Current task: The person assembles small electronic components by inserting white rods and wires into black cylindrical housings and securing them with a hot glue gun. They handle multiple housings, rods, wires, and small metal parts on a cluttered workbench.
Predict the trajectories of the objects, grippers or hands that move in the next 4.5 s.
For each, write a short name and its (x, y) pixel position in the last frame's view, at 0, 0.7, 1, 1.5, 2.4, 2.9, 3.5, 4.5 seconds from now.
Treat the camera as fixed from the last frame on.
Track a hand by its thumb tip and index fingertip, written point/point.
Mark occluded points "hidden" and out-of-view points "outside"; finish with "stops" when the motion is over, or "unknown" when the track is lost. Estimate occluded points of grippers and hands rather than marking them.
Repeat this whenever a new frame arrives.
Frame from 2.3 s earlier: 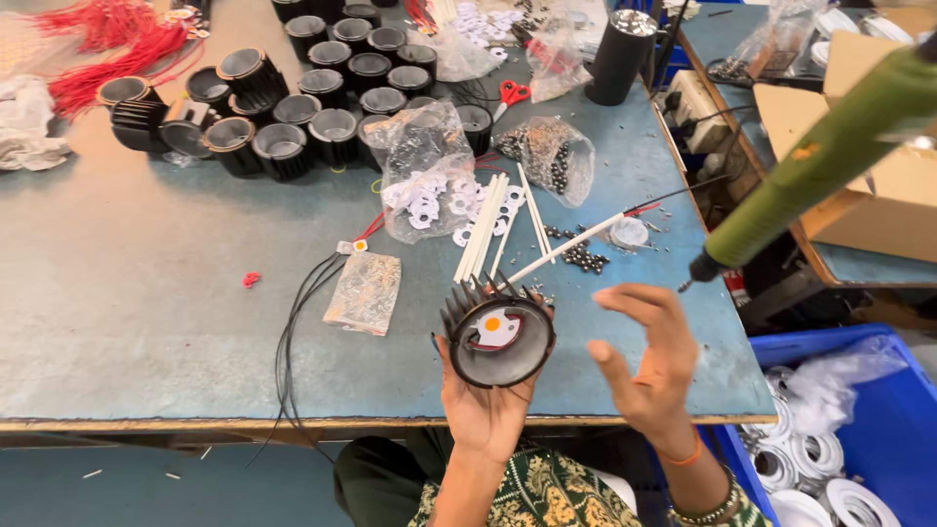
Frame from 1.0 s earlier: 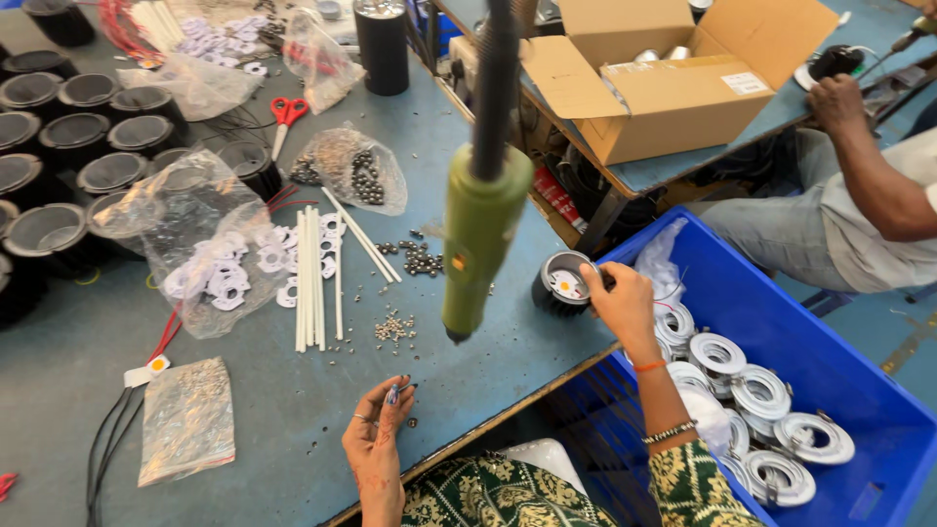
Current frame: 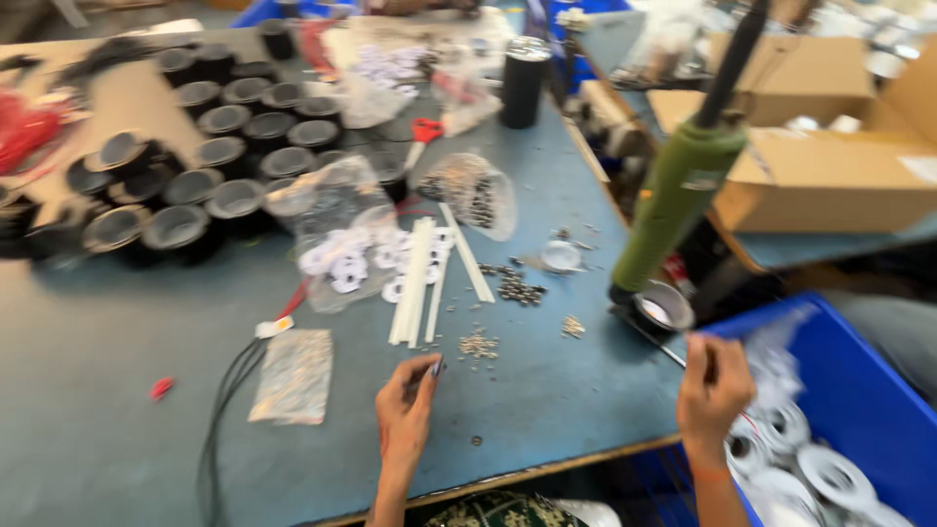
black cylindrical housing: (179, 234) (179, 234) (182, 234) (421, 404) (485, 407) stops
LED chip with red and black wires: hidden hidden hidden hidden hidden (273, 319) (265, 316) (160, 265)
left hand: (435, 369)/(436, 359) (218, 250)/(204, 225) (187, 234)/(178, 235) (382, 451)/(406, 432) (273, 319)/(268, 315) (254, 325)/(250, 326) (266, 335)/(261, 331) (149, 283)/(152, 283)
right hand: (696, 338)/(695, 345) (562, 374)/(563, 384) (567, 383)/(569, 393) (573, 388)/(574, 398) (538, 406)/(541, 403) (537, 409)/(537, 405) (385, 338)/(383, 326) (346, 285)/(341, 276)

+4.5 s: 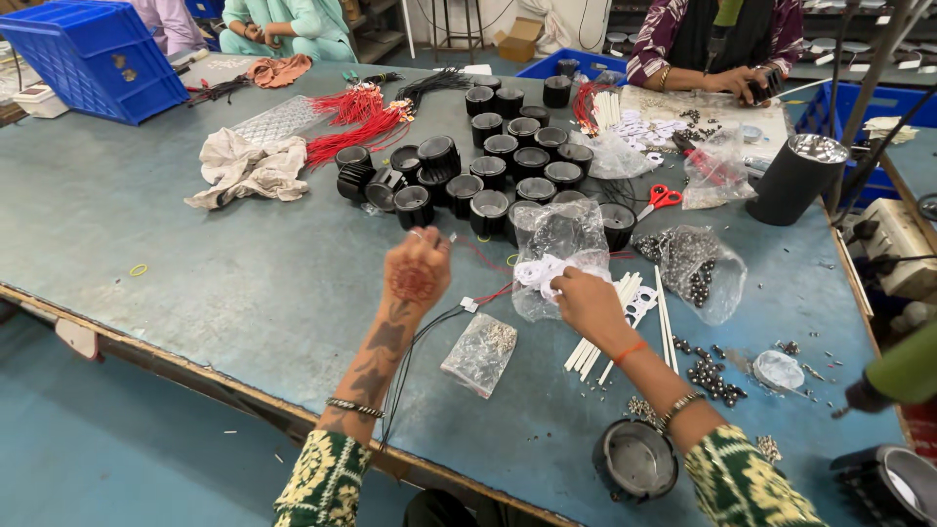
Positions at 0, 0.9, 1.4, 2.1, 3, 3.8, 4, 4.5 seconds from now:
LED chip with red and black wires: (451, 237) (629, 512) outside outside outside outside outside outside
white plastic LED holder ring: (555, 281) (615, 488) outside outside outside outside outside outside
left hand: (440, 247)/(442, 248) (600, 519)/(596, 497) outside outside/(658, 523) outside outside outside outside
right hand: (556, 298)/(553, 290) (645, 516)/(642, 489) outside outside outside outside outside (827, 384)/(832, 387)

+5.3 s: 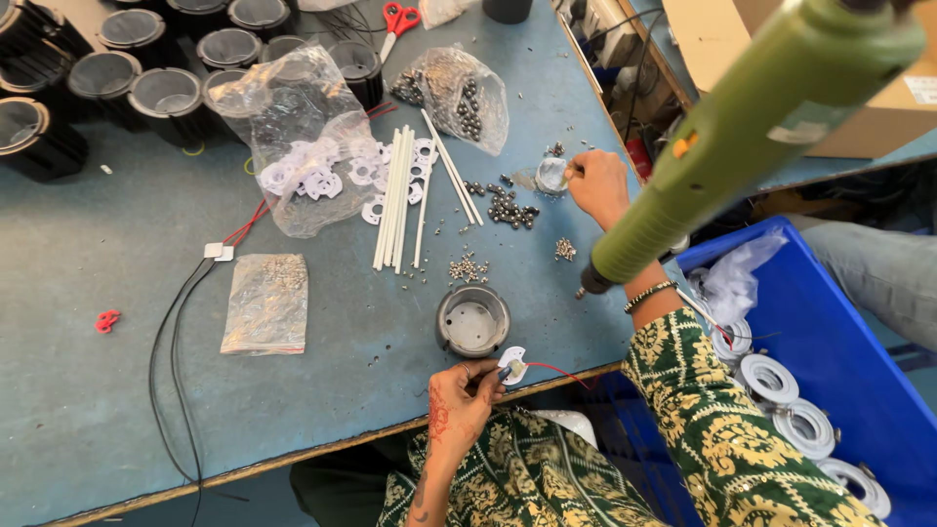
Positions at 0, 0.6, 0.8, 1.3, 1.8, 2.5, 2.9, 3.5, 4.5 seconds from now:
LED chip with red and black wires: (514, 367) (514, 369) (510, 366) (506, 364) (522, 358) (522, 357) (521, 363) (522, 364) (470, 369)
white plastic LED holder ring: (511, 366) (510, 366) (507, 365) (504, 362) (519, 356) (518, 356) (518, 361) (519, 362) (465, 368)
small paste applicator stick: (568, 174) (566, 170) (569, 170) (582, 235) (597, 322) (536, 360) (535, 371) (558, 349) hidden
left hand: (496, 372)/(499, 363) (491, 375)/(496, 365) (488, 373)/(492, 361) (488, 371)/(491, 361) (506, 367)/(506, 357) (509, 367)/(510, 358) (507, 371)/(510, 362) (505, 373)/(507, 362) (451, 375)/(455, 360)
right hand: (569, 169)/(571, 168) (574, 161)/(572, 164) (577, 161)/(573, 165) (605, 156)/(597, 155) (624, 323)/(616, 313) (561, 374)/(561, 362) (549, 394)/(548, 377) (583, 366)/(580, 358) (539, 218)/(543, 192)

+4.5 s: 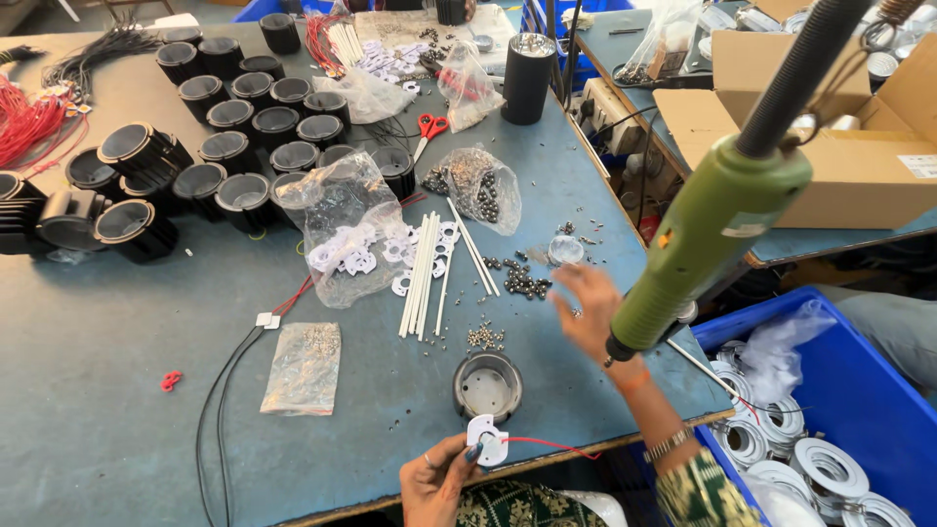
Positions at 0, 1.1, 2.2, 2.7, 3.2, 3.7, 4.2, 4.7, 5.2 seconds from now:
LED chip with red and black wires: (490, 442) (504, 438) (536, 458) (532, 457) (520, 413) (514, 401) (506, 422) (505, 417) (510, 409)
white plastic LED holder ring: (486, 441) (500, 435) (533, 456) (529, 454) (520, 413) (514, 398) (506, 421) (508, 417) (511, 409)
left hand: (472, 448)/(476, 432) (487, 451)/(490, 439) (519, 467)/(525, 455) (509, 467)/(514, 449) (493, 423)/(503, 409) (490, 405)/(499, 388) (476, 447)/(493, 425) (476, 436)/(479, 427) (493, 426)/(495, 414)
right hand: (551, 294)/(554, 271) (549, 425)/(531, 407) (546, 452)/(538, 447) (549, 456)/(539, 449) (541, 411)/(528, 403) (527, 403)/(520, 397) (549, 424)/(514, 415) (554, 433)/(514, 420) (561, 421)/(516, 408)

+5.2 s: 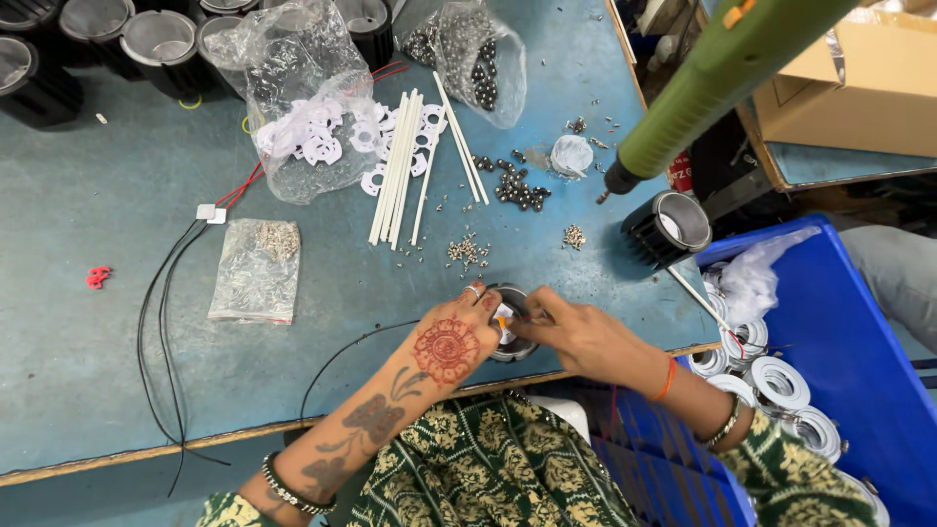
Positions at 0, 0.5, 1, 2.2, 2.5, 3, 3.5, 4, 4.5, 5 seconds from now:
left hand: (482, 337)/(485, 325) (484, 347)/(484, 334) (500, 359)/(485, 358) (481, 377)/(495, 353) (475, 376)/(499, 349) (480, 369)/(505, 337) (482, 373)/(501, 354) (482, 361)/(506, 350) stops
right hand: (557, 339)/(510, 322) (565, 347)/(513, 329) (560, 354)/(518, 339) (555, 364)/(523, 341) (552, 363)/(522, 339) (553, 364)/(533, 347) (551, 365)/(526, 341) (554, 365)/(529, 342) (554, 364)/(524, 338) (549, 339)/(526, 327)

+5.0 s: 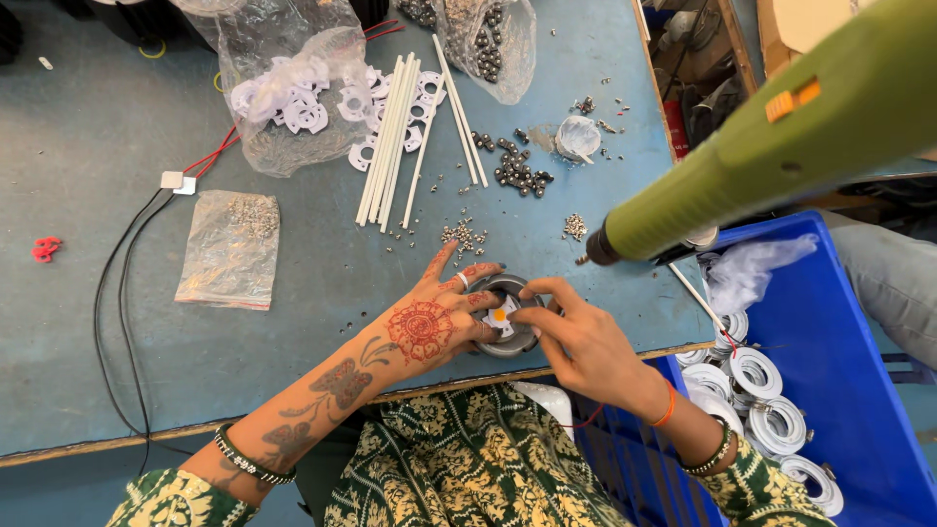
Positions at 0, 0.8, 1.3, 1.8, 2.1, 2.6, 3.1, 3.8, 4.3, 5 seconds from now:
LED chip with red and black wires: (499, 315) (501, 308) (500, 306) (500, 306) (499, 304) (501, 305) (504, 304) (484, 300) (501, 303) (502, 294)
white plastic LED holder ring: (499, 316) (501, 308) (500, 306) (501, 306) (501, 304) (501, 305) (505, 304) (487, 299) (501, 303) (503, 295)
green hanging electric screwdriver: (791, 139) (791, 139) (791, 139) (791, 139) (791, 139) (791, 139) (791, 139) (791, 139) (791, 139) (854, 155)
tiny metal screw: hidden hidden hidden hidden hidden (567, 253) (571, 251) (557, 244) (578, 256) (622, 291)
left hand: (469, 348)/(490, 342) (483, 336)/(503, 330) (482, 333)/(495, 328) (481, 332)/(497, 326) (479, 328)/(500, 325) (474, 333)/(502, 325) (483, 338)/(506, 326) (461, 335)/(483, 325) (474, 337)/(498, 325) (474, 328)/(500, 318)
right hand: (542, 332)/(518, 319) (534, 351)/(520, 323) (537, 347)/(515, 318) (595, 236)/(593, 226) (573, 235)/(565, 227) (569, 253)/(572, 251) (579, 260)/(576, 246) (561, 243)/(564, 240) (579, 267)/(590, 250) (623, 304)/(626, 284)

